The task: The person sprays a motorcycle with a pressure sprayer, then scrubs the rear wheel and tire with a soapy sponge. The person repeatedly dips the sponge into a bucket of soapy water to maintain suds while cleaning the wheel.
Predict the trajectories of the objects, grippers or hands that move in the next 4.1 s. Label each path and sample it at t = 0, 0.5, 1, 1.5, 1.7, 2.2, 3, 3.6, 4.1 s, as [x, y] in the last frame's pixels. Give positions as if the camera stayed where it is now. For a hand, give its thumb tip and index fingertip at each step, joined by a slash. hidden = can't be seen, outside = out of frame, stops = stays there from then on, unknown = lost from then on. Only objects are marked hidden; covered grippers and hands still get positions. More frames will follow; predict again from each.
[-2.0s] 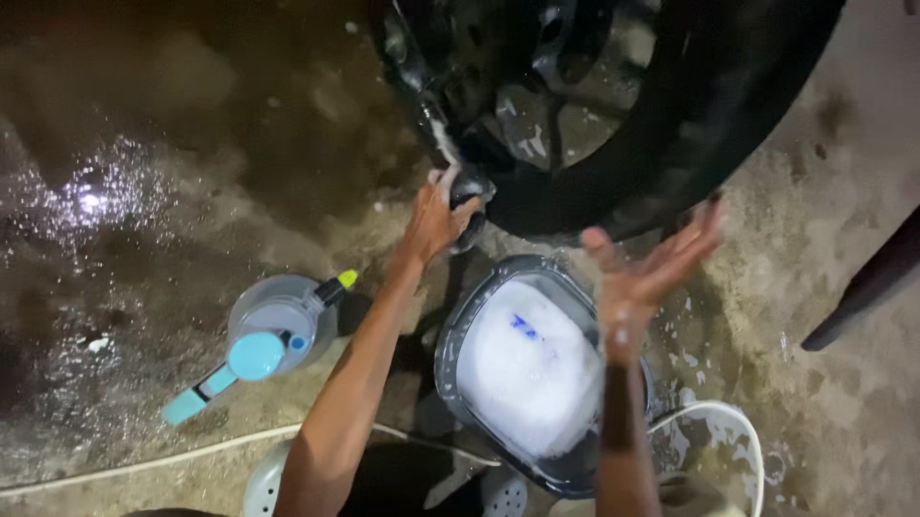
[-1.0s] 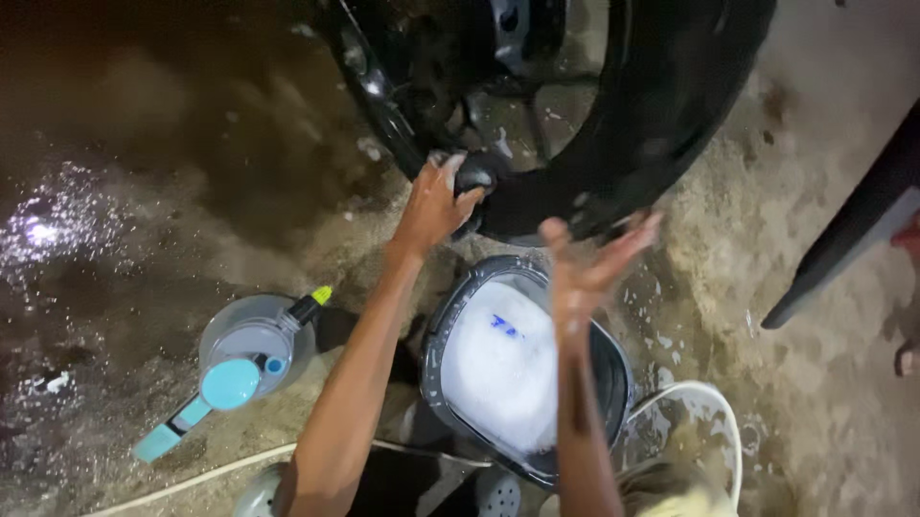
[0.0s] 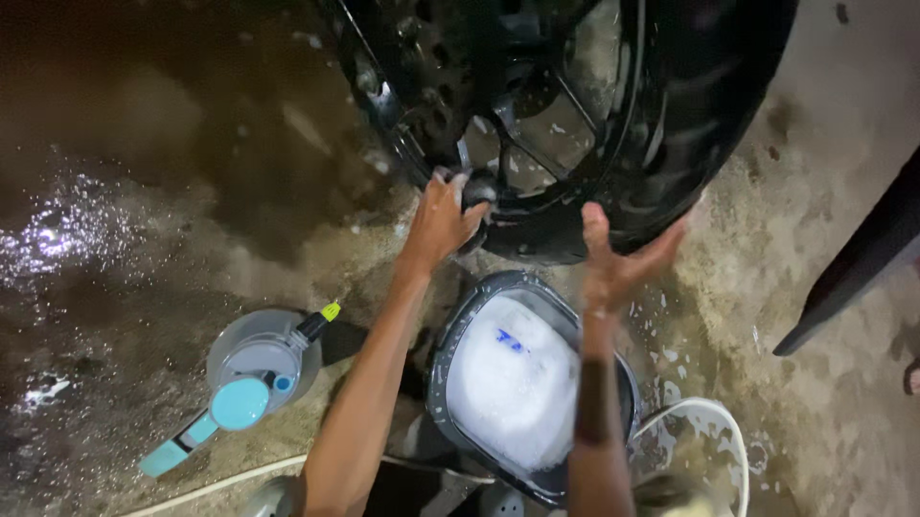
black motorcycle rear wheel: [553, 108] [526, 104] [541, 103] [536, 114] [550, 117] [543, 116] [543, 130] stops
left hand: [483, 209]/[466, 176] [482, 201]/[463, 168] [489, 204]/[469, 168] [491, 205]/[471, 170] [495, 210]/[476, 174] [494, 207]/[475, 171] [500, 210]/[482, 172] stops
right hand: [589, 201]/[699, 201] [558, 219]/[686, 192] [533, 230]/[623, 239] [613, 175]/[743, 149] [580, 204]/[684, 185] [558, 249]/[662, 227] [576, 235]/[692, 211] [481, 266]/[511, 240] [570, 217]/[658, 190]

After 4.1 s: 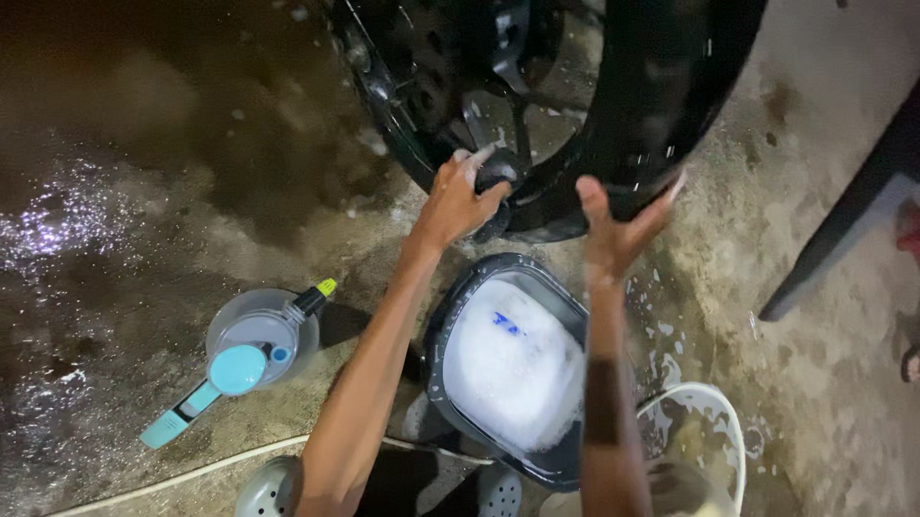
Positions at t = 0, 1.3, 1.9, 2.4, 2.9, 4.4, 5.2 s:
dark soapy sponge: [496, 181] [489, 186] [480, 196] [469, 197] [471, 204] [461, 206] [451, 206]
black motorcycle rear wheel: [543, 93] [544, 96] [565, 80] [557, 91] [561, 93] [590, 104] [562, 111]
left hand: [504, 191]/[487, 151] [499, 194]/[477, 157] [488, 195]/[457, 165] [478, 196]/[444, 173] [479, 201]/[463, 184] [462, 199]/[428, 174] [456, 199]/[426, 174]
right hand: [579, 190]/[671, 157] [580, 206]/[672, 183] [592, 171]/[706, 161] [607, 203]/[701, 176] [549, 216]/[630, 216] [603, 174]/[724, 157] [615, 178]/[707, 146]

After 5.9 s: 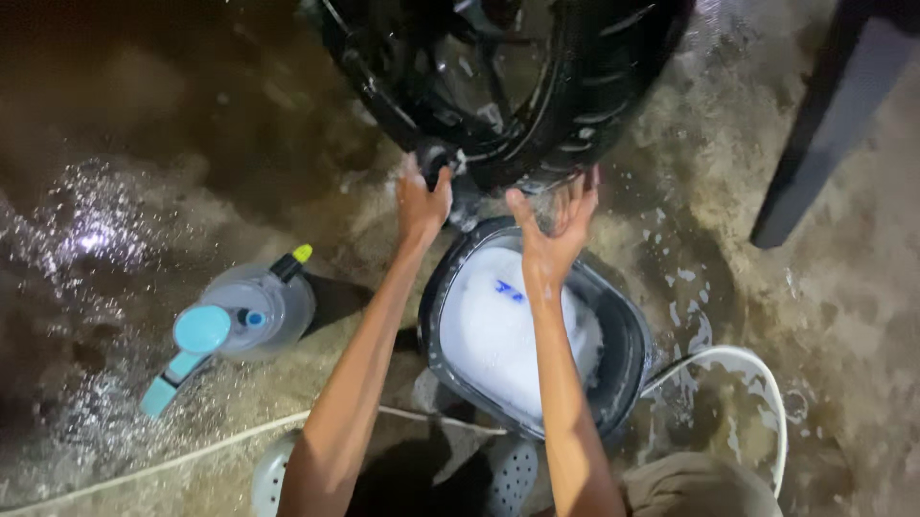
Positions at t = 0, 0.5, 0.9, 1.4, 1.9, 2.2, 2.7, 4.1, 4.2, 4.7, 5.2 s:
dark soapy sponge: [443, 171] [454, 186] [452, 184] [448, 182] [446, 179] [445, 183] [449, 181] [444, 175] [444, 178] [440, 186] [440, 178]
black motorcycle rear wheel: [503, 72] [526, 66] [508, 55] [508, 54] [498, 56] [487, 54] [515, 39] [486, 42] [481, 34] stops
right hand: [510, 203]/[585, 169] [589, 108]/[697, 38] [515, 198]/[593, 165] [558, 103]/[693, 48] [490, 194]/[565, 192] [489, 211]/[504, 192] [585, 88]/[729, 20] [508, 194]/[604, 168] [537, 177]/[622, 156] [526, 153]/[631, 117] [509, 171]/[653, 130]

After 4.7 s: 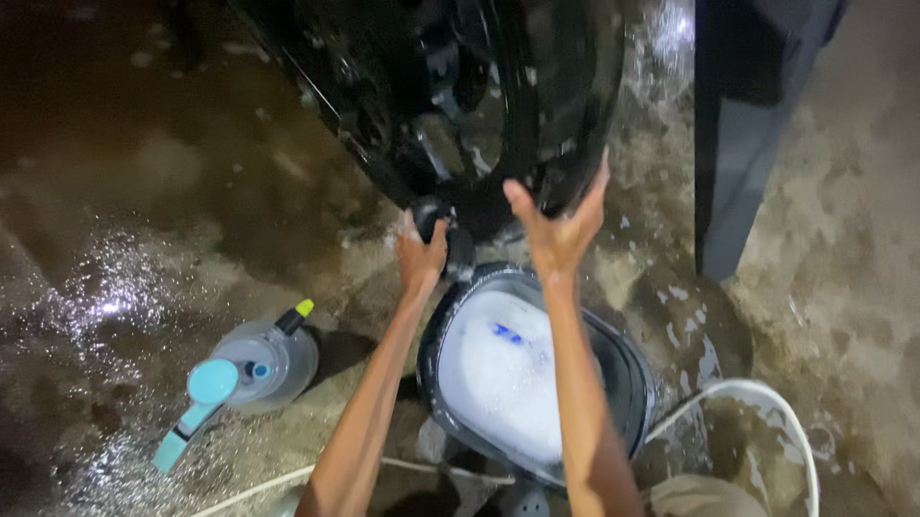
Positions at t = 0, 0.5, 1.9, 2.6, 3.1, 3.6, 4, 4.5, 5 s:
dark soapy sponge: [441, 227] [441, 220] [447, 226] [444, 215] [450, 216] [429, 209] [423, 213] [431, 223] [428, 224]
black motorcycle rear wheel: [457, 98] [454, 95] [454, 95] [461, 91] [468, 89] [441, 88] [435, 90] [441, 97] [434, 99]
left hand: [444, 218]/[413, 205] [441, 216]/[418, 203] [447, 216]/[414, 205] [445, 209]/[418, 199] [446, 211]/[420, 201] [427, 203]/[402, 190] [422, 206]/[398, 194] [431, 214]/[404, 205] [429, 215]/[403, 205]
right hand: [510, 187]/[598, 146] [496, 203]/[615, 155] [505, 186]/[606, 155] [514, 176]/[624, 138] [516, 181]/[611, 142] [492, 187]/[561, 163] [483, 185]/[587, 151] [472, 215]/[539, 176] [486, 156]/[592, 100]

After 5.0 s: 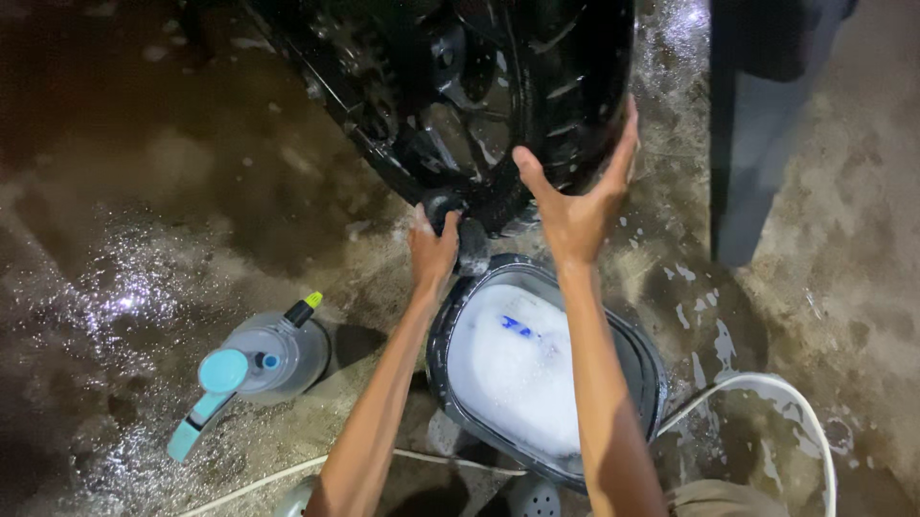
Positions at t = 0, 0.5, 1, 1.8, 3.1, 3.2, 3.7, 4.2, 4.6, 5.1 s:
dark soapy sponge: [454, 221] [462, 230] [460, 225] [527, 406] [536, 390] [536, 389] [717, 371] outside outside outside
black motorcycle rear wheel: [467, 93] [488, 114] [483, 118] [508, 159] stops
left hand: [456, 213]/[430, 201] [461, 219]/[428, 211] [460, 222]/[427, 210] [523, 399]/[501, 377] [531, 383]/[504, 372] [538, 371]/[513, 364] [659, 377]/[583, 339] outside outside outside
right hand: [520, 156]/[637, 101] [488, 240]/[556, 212] [513, 194]/[603, 162] [527, 404]/[535, 373] [531, 383]/[537, 385] [553, 370]/[549, 381] [841, 377]/[803, 350] outside outside outside

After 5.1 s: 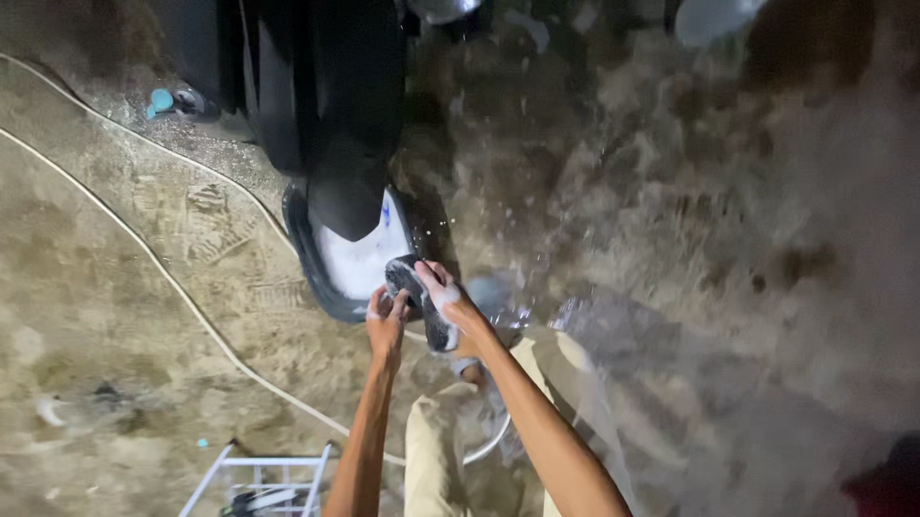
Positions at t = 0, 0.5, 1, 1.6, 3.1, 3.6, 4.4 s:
dark soapy sponge: [418, 294] [416, 164] [436, 132] [407, 124] stops
black motorcycle rear wheel: [337, 155] [337, 155] [337, 155] [325, 116] [294, 125] [305, 125] [323, 113]
left hand: [403, 298]/[395, 288] [398, 169]/[381, 172] [418, 151]/[425, 162] [400, 128]/[388, 133] [420, 165]/[384, 172] [385, 145]/[358, 170] [397, 138]/[369, 150]
right hand: [420, 273]/[421, 270] [409, 142]/[415, 136] [416, 129]/[417, 128] [404, 128]/[401, 104] [409, 128]/[402, 113] [410, 128]/[405, 114] [409, 132]/[403, 121]

